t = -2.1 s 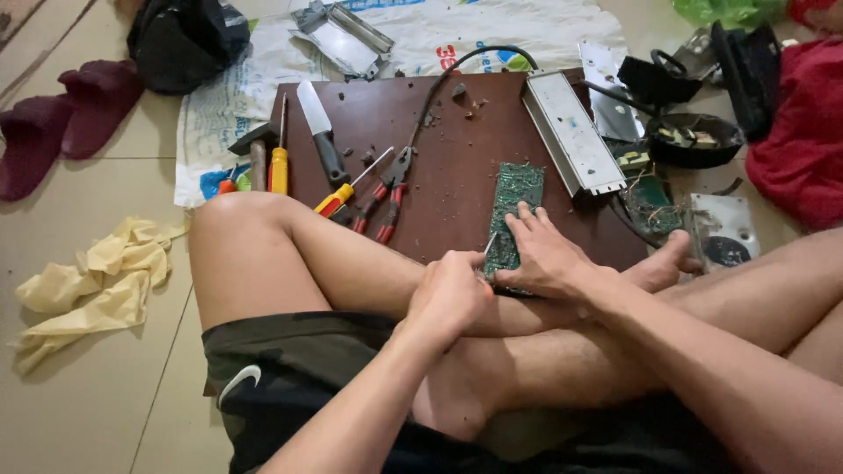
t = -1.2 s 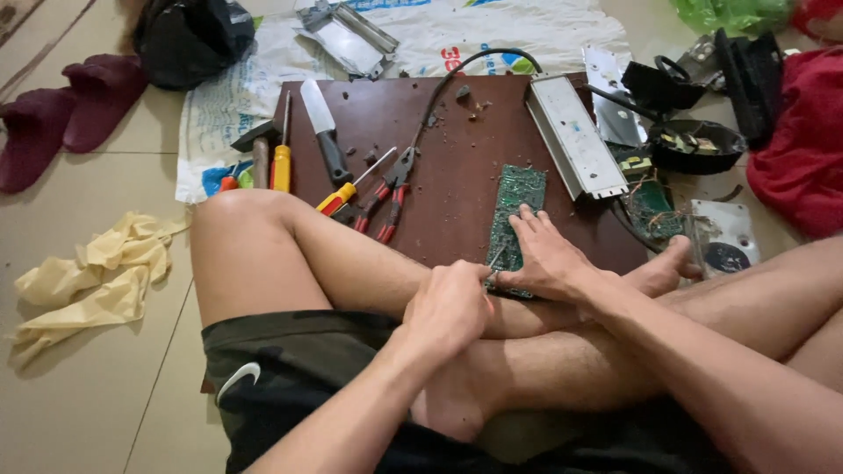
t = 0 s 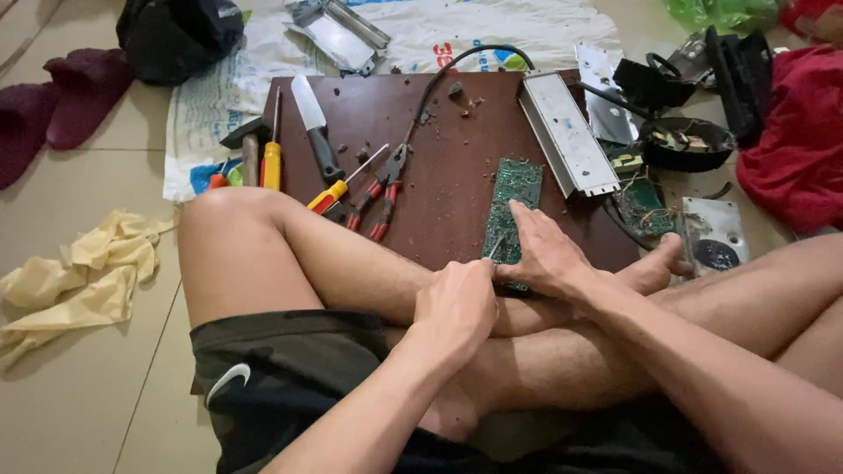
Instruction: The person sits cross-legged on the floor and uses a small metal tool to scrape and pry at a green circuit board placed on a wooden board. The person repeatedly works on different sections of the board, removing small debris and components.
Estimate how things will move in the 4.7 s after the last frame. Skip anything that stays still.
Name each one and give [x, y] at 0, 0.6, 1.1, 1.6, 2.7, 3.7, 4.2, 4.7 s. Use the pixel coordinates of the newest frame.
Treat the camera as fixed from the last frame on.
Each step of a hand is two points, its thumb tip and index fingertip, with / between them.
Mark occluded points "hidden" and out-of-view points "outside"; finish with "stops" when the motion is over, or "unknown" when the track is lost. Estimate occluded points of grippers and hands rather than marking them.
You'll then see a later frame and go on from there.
green circuit board: [510, 221] [512, 218] [515, 219] [514, 220] [519, 227] [533, 166] [602, 171] [587, 182]
orange-handled screwdriver: [489, 258] [485, 250] [489, 241] [487, 242] [432, 196] [440, 215] [465, 238] [468, 216]
left hand: [484, 286]/[486, 285] [476, 280]/[484, 274] [486, 268]/[481, 267] [476, 271]/[474, 269] [427, 227]/[432, 216] [443, 226]/[444, 210] [438, 234]/[455, 239] [445, 220]/[445, 219]
right hand: [492, 275]/[514, 202] [492, 269]/[515, 202] [493, 267]/[513, 204] [497, 267]/[514, 207] [507, 239]/[536, 204] [547, 200]/[547, 195] [604, 186]/[621, 178] [595, 196]/[607, 187]

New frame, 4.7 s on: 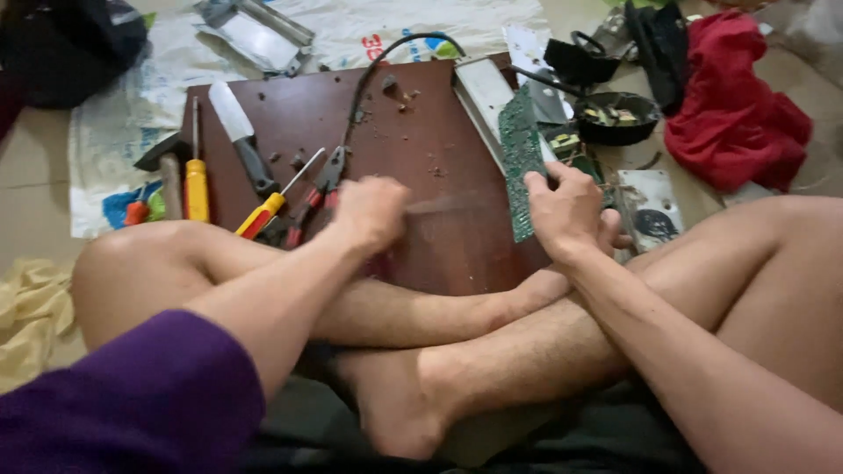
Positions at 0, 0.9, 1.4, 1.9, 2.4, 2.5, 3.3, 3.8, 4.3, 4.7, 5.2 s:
green circuit board: [523, 163] [434, 204] [428, 216] [431, 218] [424, 227] stops
orange-handled screwdriver: [412, 208] [402, 260] [426, 260] [429, 251] [432, 258] [431, 258] [430, 254] [429, 248] [434, 238] [428, 254] [429, 257]
left hand: [389, 214]/[390, 213] [391, 283]/[405, 272] [419, 293]/[424, 289] [418, 282]/[424, 285] [424, 292]/[426, 293] [426, 291]/[428, 292] [418, 278]/[429, 290] [420, 277]/[429, 284] [434, 275]/[433, 257] [418, 282]/[430, 291] [422, 296]/[416, 295]
right hand: [531, 176]/[542, 166] [452, 224]/[478, 190] [466, 242]/[467, 211] [459, 241]/[470, 209] [460, 246]/[460, 211] [461, 245]/[457, 215] [460, 241]/[468, 207] stops

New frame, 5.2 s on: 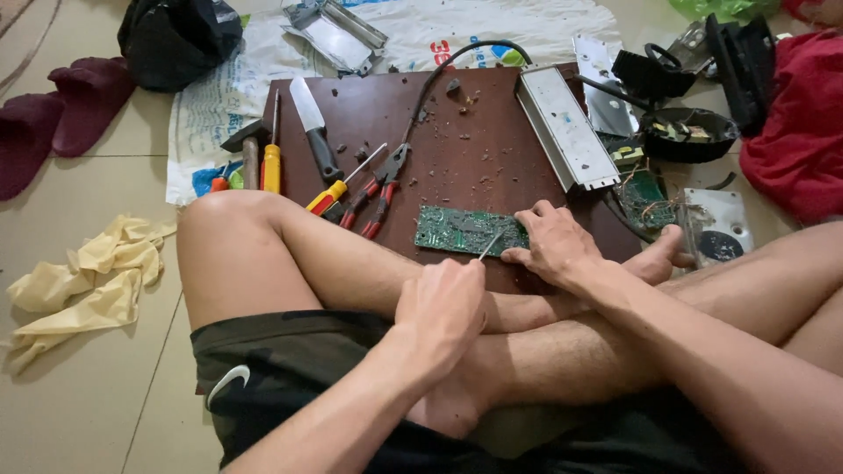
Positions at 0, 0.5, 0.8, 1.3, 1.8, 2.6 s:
left hand: [471, 295]/[464, 295] [505, 289]/[503, 266] [477, 286]/[477, 282] [491, 293]/[481, 289] [469, 279]/[482, 283] [474, 316]/[482, 299]

